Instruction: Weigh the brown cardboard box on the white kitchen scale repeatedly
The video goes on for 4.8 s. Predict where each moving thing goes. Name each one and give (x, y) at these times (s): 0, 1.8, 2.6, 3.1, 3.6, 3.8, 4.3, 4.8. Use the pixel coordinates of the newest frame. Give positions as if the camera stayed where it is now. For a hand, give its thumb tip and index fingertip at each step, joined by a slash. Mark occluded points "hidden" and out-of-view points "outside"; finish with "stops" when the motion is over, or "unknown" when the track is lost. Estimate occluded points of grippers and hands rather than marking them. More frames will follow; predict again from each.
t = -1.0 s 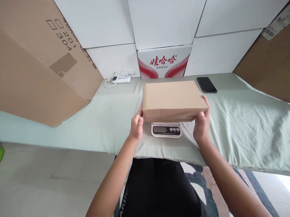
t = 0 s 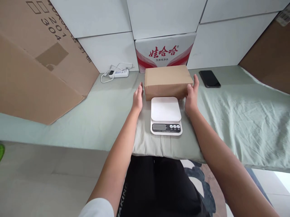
small brown cardboard box: (168, 83) (167, 70) (167, 82) (172, 82) (173, 95) (173, 95) (170, 74) (166, 83)
left hand: (139, 86)/(145, 82) (135, 80)/(144, 76) (140, 86)/(146, 85) (127, 99)/(141, 88) (121, 113)/(132, 98) (129, 111)/(140, 98) (137, 78)/(148, 74) (136, 83)/(141, 81)
right hand: (187, 85)/(192, 75) (186, 82)/(196, 62) (188, 86)/(190, 77) (198, 99)/(209, 76) (216, 109)/(222, 92) (208, 108)/(209, 91) (193, 79)/(198, 63) (193, 84)/(196, 75)

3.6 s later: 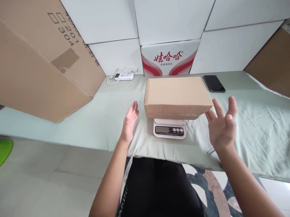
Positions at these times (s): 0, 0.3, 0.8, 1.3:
small brown cardboard box: (176, 98) (176, 98) (174, 78) (170, 86)
left hand: (126, 114)/(137, 101) (133, 112)/(144, 100) (143, 82)/(153, 78) (141, 86)/(145, 84)
right hand: (220, 114)/(226, 97) (212, 112)/(213, 96) (197, 84)/(203, 68) (197, 89)/(200, 79)

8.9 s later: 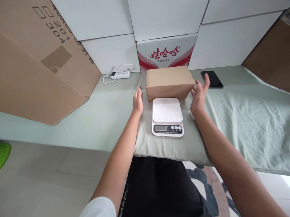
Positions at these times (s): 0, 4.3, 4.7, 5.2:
small brown cardboard box: (169, 83) (169, 81) (176, 88) (173, 96)
left hand: (138, 87)/(141, 84) (144, 88)/(148, 84) (139, 110)/(145, 95) (140, 113)/(145, 100)
right hand: (196, 86)/(202, 76) (188, 89)/(194, 74) (200, 104)/(213, 81) (200, 109)/(205, 91)

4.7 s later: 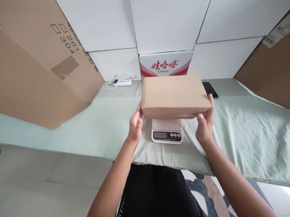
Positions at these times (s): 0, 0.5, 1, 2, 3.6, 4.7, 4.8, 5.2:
small brown cardboard box: (174, 97) (172, 104) (174, 79) (169, 92) (178, 92) (168, 93) (168, 92) (170, 88)
left hand: (140, 117)/(146, 102) (141, 120)/(146, 107) (143, 96)/(150, 90) (141, 96)/(145, 93) (138, 107)/(147, 96) (141, 95)/(144, 94) (143, 96)/(147, 95) (148, 94)/(153, 94)
right hand: (197, 113)/(208, 92) (198, 117)/(201, 101) (192, 96)/(200, 77) (188, 99)/(194, 86) (197, 109)/(212, 88) (187, 99)/(193, 87) unknown

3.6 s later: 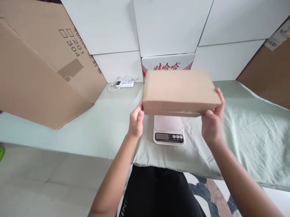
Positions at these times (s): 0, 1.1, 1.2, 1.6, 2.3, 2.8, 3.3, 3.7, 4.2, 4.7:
small brown cardboard box: (179, 93) (170, 94) (170, 94) (172, 90) (175, 107) (175, 106) (172, 90) (169, 93) stops
left hand: (141, 108)/(149, 97) (143, 96)/(146, 95) (145, 97)/(149, 96) (150, 96)/(154, 95) (144, 119)/(150, 109) (141, 121)/(146, 109) (147, 95)/(151, 91) (148, 98)/(151, 96) (131, 94)/(134, 91) (145, 98)/(148, 95)
right hand: (199, 111)/(214, 89) (189, 101)/(195, 89) unknown

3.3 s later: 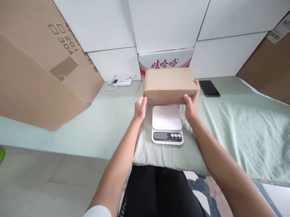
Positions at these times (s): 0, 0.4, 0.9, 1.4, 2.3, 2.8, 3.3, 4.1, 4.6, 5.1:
small brown cardboard box: (170, 86) (167, 90) (167, 91) (167, 90) (178, 102) (175, 104) (179, 71) (167, 90) (166, 90) (172, 85)
left hand: (144, 93)/(148, 88) (145, 96)/(149, 93) (128, 92)/(131, 89) (142, 96)/(146, 93) (143, 126)/(150, 110) (142, 122)/(147, 108) (132, 98)/(142, 87) (144, 95)/(149, 94) (143, 95)/(147, 93) (141, 103)/(147, 94)
right hand: (185, 92)/(195, 76) (182, 95)/(189, 83) unknown

